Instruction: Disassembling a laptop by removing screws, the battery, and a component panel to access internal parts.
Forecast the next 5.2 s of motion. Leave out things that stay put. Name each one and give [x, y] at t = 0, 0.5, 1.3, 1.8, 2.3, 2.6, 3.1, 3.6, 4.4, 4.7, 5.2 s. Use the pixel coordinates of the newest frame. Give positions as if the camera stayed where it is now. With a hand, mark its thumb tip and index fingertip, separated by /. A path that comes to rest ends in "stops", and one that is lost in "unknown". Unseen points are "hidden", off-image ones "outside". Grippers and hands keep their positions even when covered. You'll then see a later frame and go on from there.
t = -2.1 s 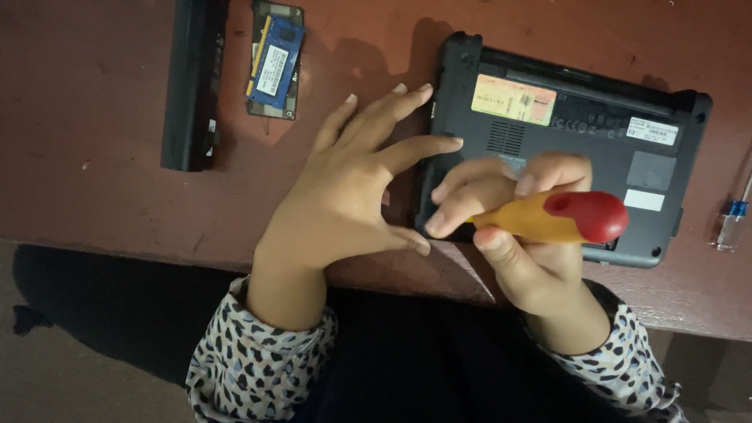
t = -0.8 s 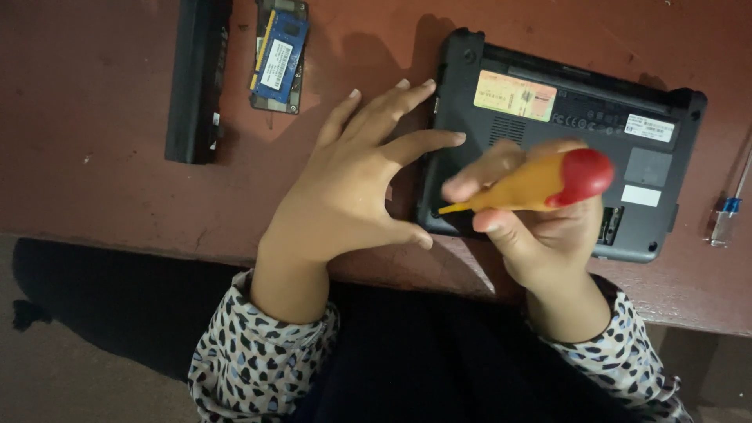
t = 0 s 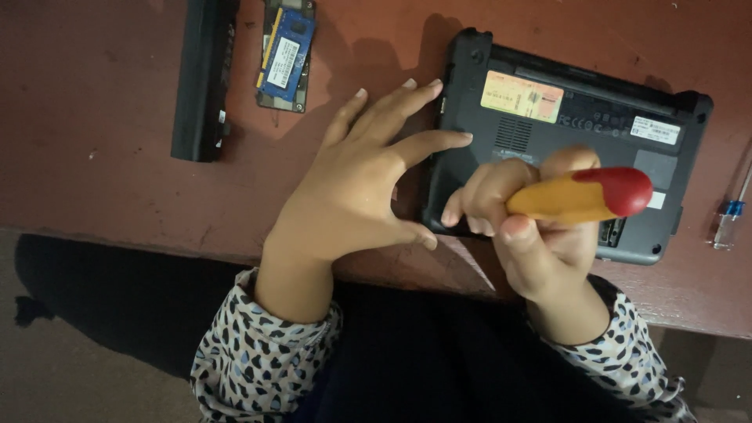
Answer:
yellow screwdriver with red cap: [558, 200] [526, 211] [553, 194] [541, 194] [562, 199] [545, 198] [564, 201] [545, 170] [548, 198] [562, 182] [559, 193]
right hand: [510, 219]/[546, 161] [480, 234]/[542, 189] [499, 215]/[531, 178] [509, 208]/[529, 173] [494, 215]/[549, 164] [486, 214]/[515, 180] [505, 221]/[531, 190] [499, 199]/[506, 162] [498, 213]/[524, 177] [529, 203]/[521, 165] [502, 209]/[524, 175]

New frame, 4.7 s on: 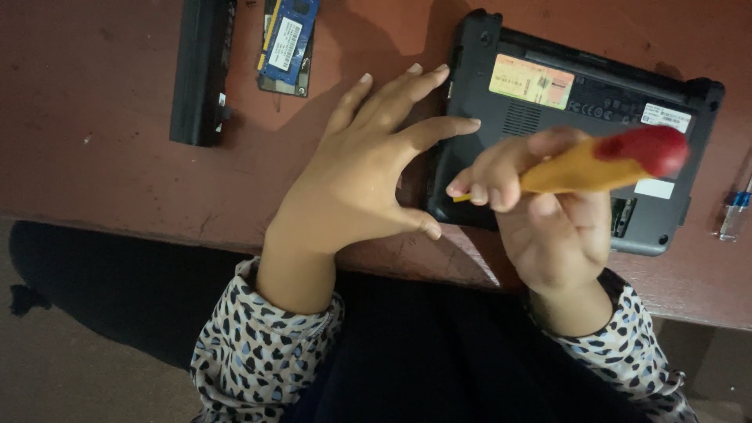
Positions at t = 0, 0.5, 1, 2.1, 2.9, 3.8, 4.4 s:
yellow screwdriver with red cap: [576, 168] [572, 179] [558, 174] [529, 224] [519, 217] [515, 213] [560, 217]
left hand: [436, 240]/[473, 127] [439, 239]/[475, 127] [445, 246]/[472, 128] [446, 246]/[478, 132] [457, 247]/[480, 135] [444, 247]/[481, 138] [452, 247]/[481, 140]
right hand: [540, 191]/[534, 150] [512, 196]/[535, 161] [538, 191]/[516, 172] [496, 248]/[499, 207] [495, 238]/[491, 199] [511, 227]/[474, 218] [523, 225]/[506, 209]

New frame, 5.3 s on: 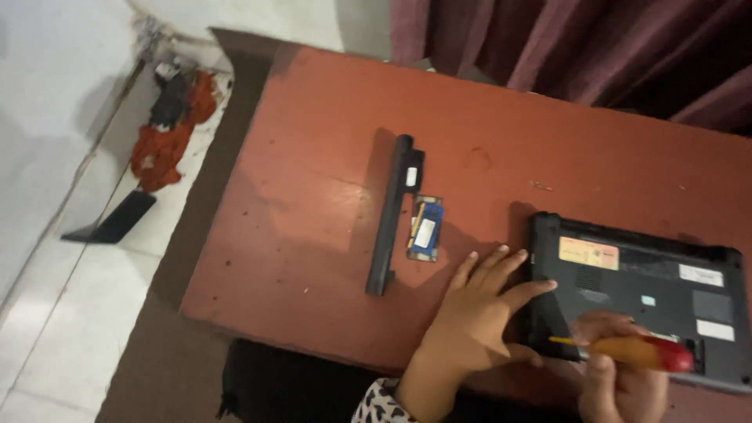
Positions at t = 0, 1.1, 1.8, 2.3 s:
yellow screwdriver with red cap: [625, 350] [635, 356] [647, 385] [650, 384]
right hand: [598, 355]/[594, 332] [613, 358]/[627, 325] [606, 378]/[616, 373] [632, 389]/[614, 370]

